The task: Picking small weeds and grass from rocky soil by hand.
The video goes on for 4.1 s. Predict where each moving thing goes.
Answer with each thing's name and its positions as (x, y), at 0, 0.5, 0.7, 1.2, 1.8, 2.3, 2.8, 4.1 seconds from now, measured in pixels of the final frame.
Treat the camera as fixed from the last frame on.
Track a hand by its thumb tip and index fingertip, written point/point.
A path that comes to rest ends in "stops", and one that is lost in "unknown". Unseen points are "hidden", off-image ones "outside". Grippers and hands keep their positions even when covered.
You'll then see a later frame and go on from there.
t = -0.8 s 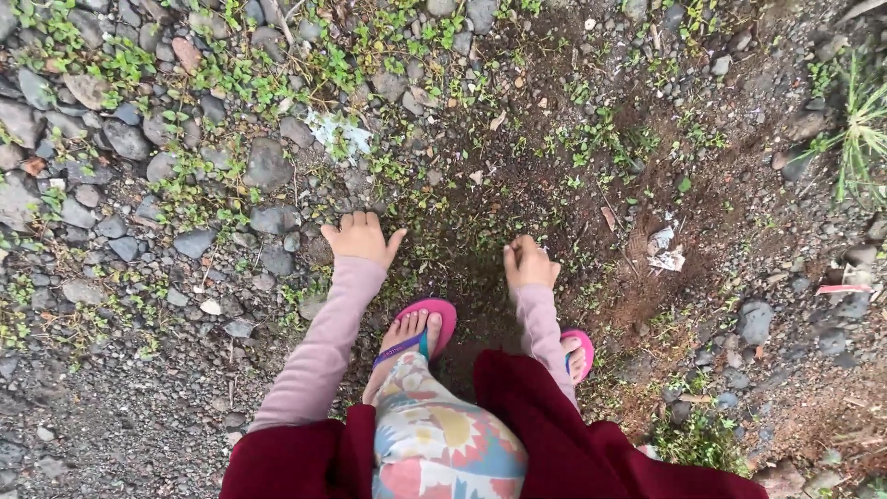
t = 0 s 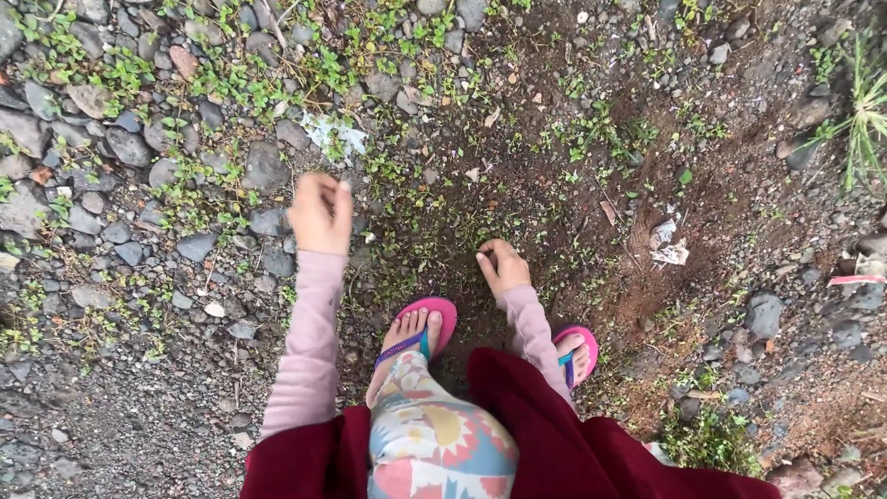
small green weed tuft: (579, 134) (579, 134) (579, 134) (579, 134) (590, 149) (455, 152) hidden hidden
left hand: (348, 184)/(339, 185) (403, 226)/(396, 206) (422, 240)/(416, 228) (379, 209)/(372, 192) (401, 208)/(397, 190) (387, 196)/(391, 187) (349, 208)/(345, 203) (326, 90)/(332, 83)
right hand: (479, 256)/(482, 250) (509, 222)/(526, 225) (508, 219)/(516, 221) (562, 157)/(576, 164) (573, 167)/(572, 176) (447, 186)/(449, 198) (506, 148)/(528, 152) (437, 223)/(440, 220)

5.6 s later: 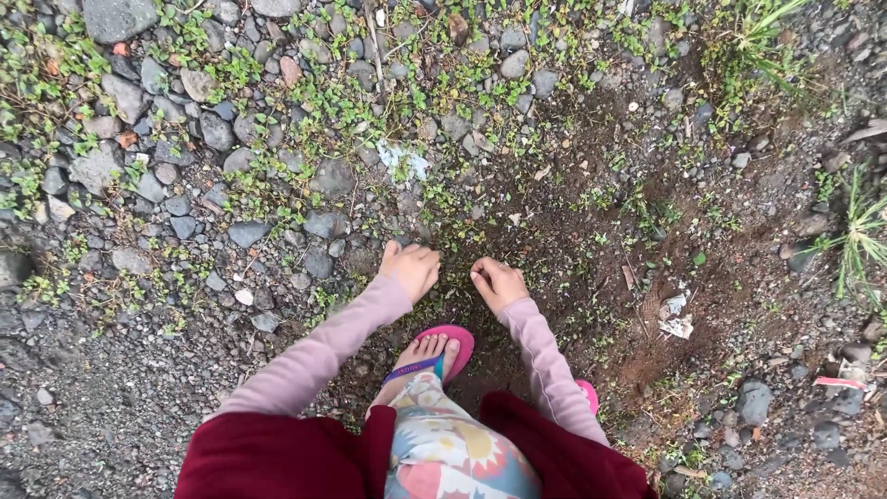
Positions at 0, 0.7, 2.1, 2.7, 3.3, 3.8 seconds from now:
left hand: (438, 269)/(438, 265) (447, 224)/(442, 193) (403, 251)/(393, 230) (371, 227)/(380, 204) (407, 289)/(393, 275) (422, 281)/(418, 275)
right hand: (472, 277)/(473, 272) (444, 240)/(451, 226) (487, 222)/(513, 217) (467, 262)/(468, 240) (461, 292)/(465, 290) (421, 279)/(429, 261)

